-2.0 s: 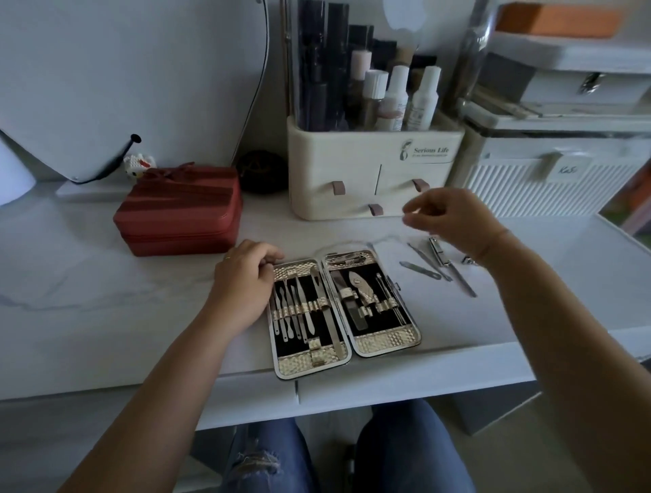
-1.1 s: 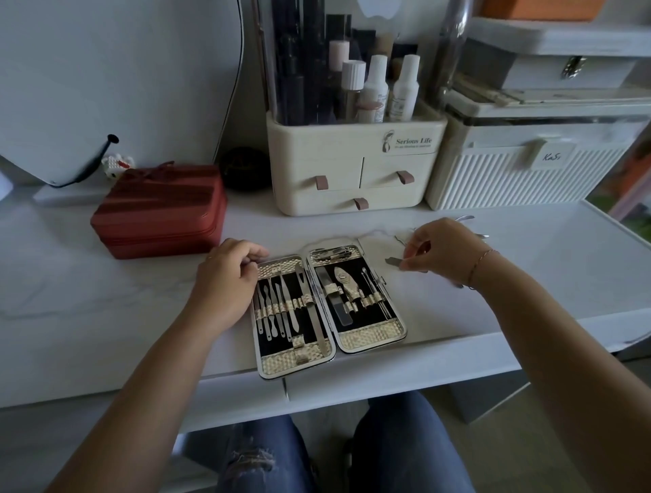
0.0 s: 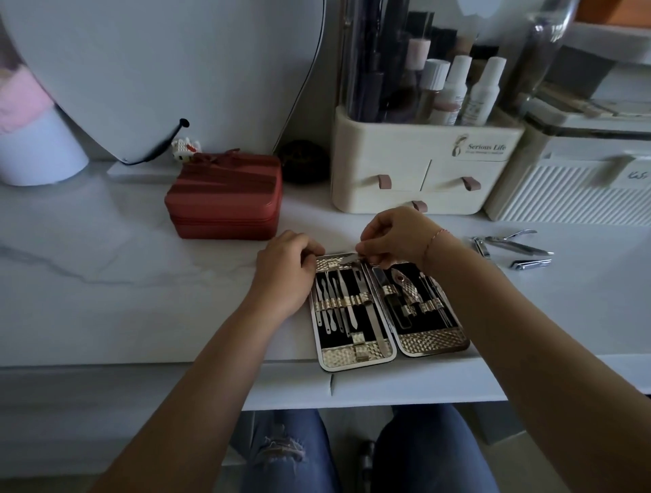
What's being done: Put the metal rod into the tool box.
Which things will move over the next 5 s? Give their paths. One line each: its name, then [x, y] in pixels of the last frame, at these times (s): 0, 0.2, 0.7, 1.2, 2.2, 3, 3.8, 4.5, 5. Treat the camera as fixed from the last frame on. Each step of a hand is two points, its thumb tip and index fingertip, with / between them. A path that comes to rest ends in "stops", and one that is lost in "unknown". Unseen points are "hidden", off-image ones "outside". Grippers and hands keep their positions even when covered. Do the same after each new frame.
slim metal rod tool: [474, 254] [474, 254] [474, 254] [474, 254] [474, 254] [479, 264] [474, 267] [350, 258] [348, 267]
right hand: [356, 251]/[364, 244] [350, 254]/[358, 245] [375, 252]/[376, 247] [370, 258]/[362, 254] [346, 260]/[345, 257] [460, 254]/[469, 256] [465, 258]/[488, 269] [345, 247]/[340, 235] [341, 255]/[337, 244]

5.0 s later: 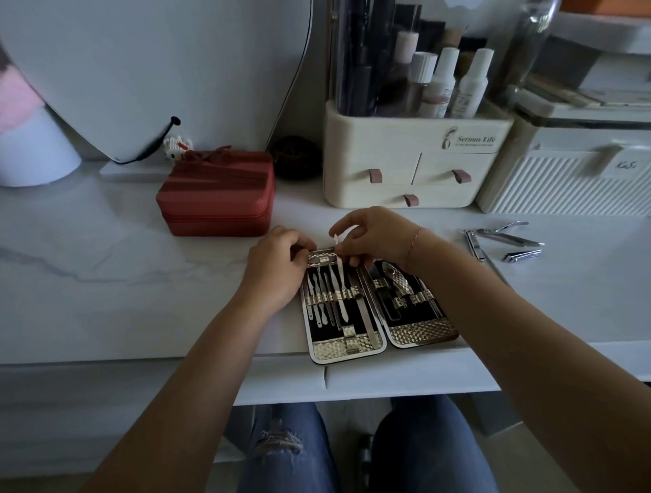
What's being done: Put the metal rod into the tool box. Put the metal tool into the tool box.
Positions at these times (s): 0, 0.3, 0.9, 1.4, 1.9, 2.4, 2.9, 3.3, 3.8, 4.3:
slim metal rod tool: [340, 261] [340, 269] [340, 283] [343, 287] [341, 291] [341, 291] [341, 291] [341, 291] hidden hidden
long metal rod tool: [497, 271] [497, 271] [497, 271] [497, 271] [497, 271] [522, 271] [410, 235] [351, 261] [343, 258] [344, 272]
right hand: [333, 249]/[330, 238] [335, 251]/[329, 243] [346, 253]/[330, 254] [340, 258]/[332, 262] [489, 260]/[503, 264] [509, 275]/[528, 284] [394, 223]/[387, 204] [348, 229]/[339, 238] [330, 236]/[338, 242] [332, 255]/[350, 263]

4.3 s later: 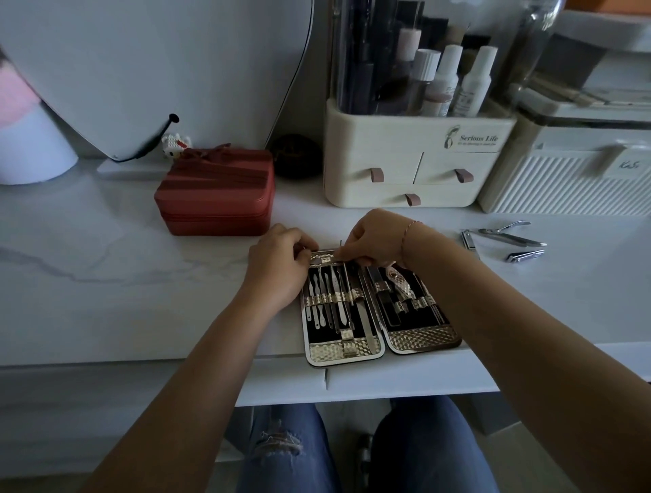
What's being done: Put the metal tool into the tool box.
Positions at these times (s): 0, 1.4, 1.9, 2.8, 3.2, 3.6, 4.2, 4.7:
long metal rod tool: [346, 272] [348, 286] [348, 287] [348, 289] [350, 289] [348, 292] stops
right hand: [333, 255]/[351, 263] [344, 249]/[336, 251] [343, 246]/[339, 250] [344, 246]/[335, 252] [347, 242]/[338, 242] [341, 255]/[338, 254] [345, 246]/[338, 252] [345, 246]/[337, 251]

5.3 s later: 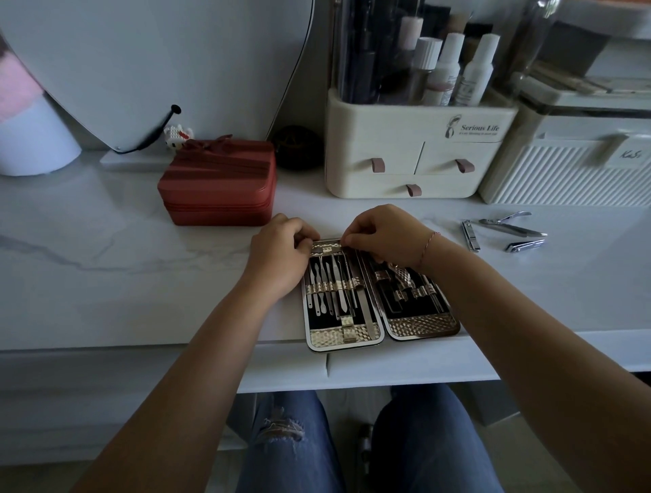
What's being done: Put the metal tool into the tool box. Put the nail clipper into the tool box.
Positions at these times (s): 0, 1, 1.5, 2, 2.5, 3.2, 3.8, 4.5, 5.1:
open manicure tool case: [376, 291] [373, 289] [372, 276] [378, 271] stops
long metal rod tool: [350, 280] [369, 274] stops
silver nail clipper: [470, 236] [471, 235] [455, 233] [383, 220] [365, 233] [391, 297] [387, 292] [356, 301] [342, 296]
left hand: [308, 237]/[320, 236] [307, 238]/[318, 237] [311, 225]/[321, 226] [373, 215]/[377, 218] [357, 237]/[362, 240] [356, 313]/[349, 262] [358, 322]/[351, 267] [359, 324]/[351, 268] [343, 286]/[347, 277]
right hand: [342, 236]/[344, 243] [468, 225]/[482, 229] [460, 235]/[471, 246] [380, 221]/[383, 234] [375, 214]/[375, 210] [426, 254]/[429, 269] [427, 250]/[431, 264] [387, 261]/[393, 279] [349, 291]/[356, 288]

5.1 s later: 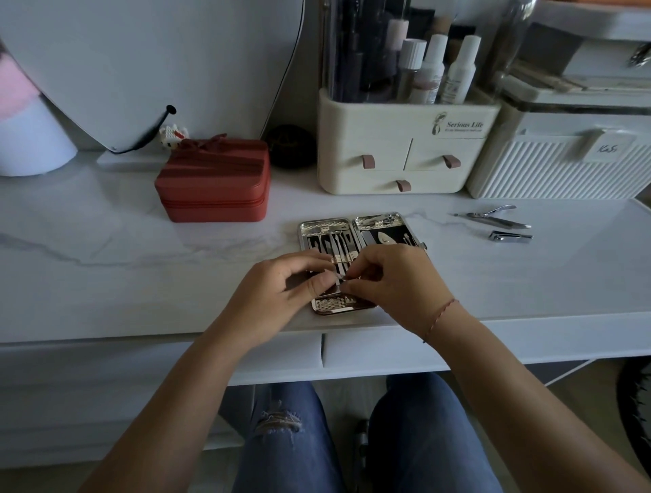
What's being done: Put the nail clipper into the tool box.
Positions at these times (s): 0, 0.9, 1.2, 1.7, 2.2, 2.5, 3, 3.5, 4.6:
silver nail clipper: [334, 284] [348, 288] stops
large silver nail clipper: [510, 237] [511, 236] [506, 239] [364, 239] [363, 243] [356, 239] [374, 233] [350, 271] [318, 301]
left hand: [335, 274]/[339, 267] [337, 296]/[338, 286] [334, 292]/[337, 286] [364, 250]/[363, 238] [369, 253]/[361, 263] [344, 246]/[344, 256] [360, 253]/[360, 263] [359, 270]/[367, 258] [298, 291]/[303, 280]
right hand: [341, 282]/[348, 279] [498, 238]/[504, 226] [491, 240]/[492, 236] [372, 229]/[365, 243] [356, 241]/[356, 259] [368, 244]/[366, 245] [388, 203]/[386, 211] [348, 238]/[343, 248] [375, 270]/[372, 257]

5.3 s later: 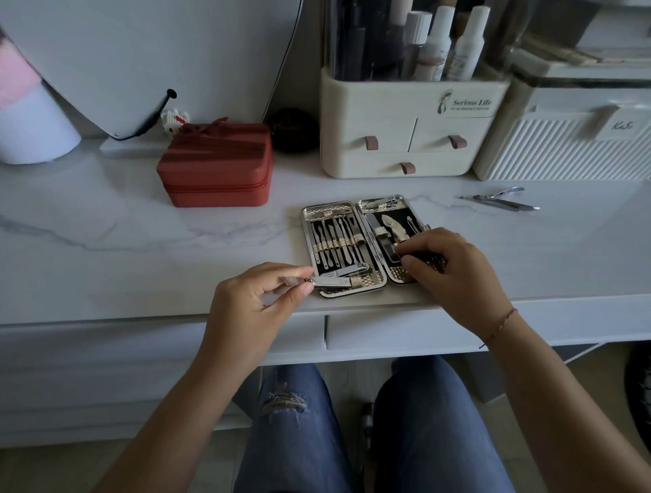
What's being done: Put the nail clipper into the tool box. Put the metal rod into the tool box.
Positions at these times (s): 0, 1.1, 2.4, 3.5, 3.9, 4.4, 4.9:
large silver nail clipper: [328, 282] [347, 285] [349, 280] stops
thin metal ear pick rod: [483, 202] [483, 202] [483, 202] [472, 225] [471, 224] [425, 196] [393, 203]
left hand: [309, 284]/[312, 267] [345, 292]/[333, 249] [330, 269]/[327, 233] [333, 248]/[329, 210] stops
right hand: [405, 257]/[395, 250] [391, 251]/[391, 241] [501, 206]/[511, 195] [473, 232]/[482, 238] [472, 231]/[479, 232] [423, 201]/[411, 169] [390, 203]/[376, 175]

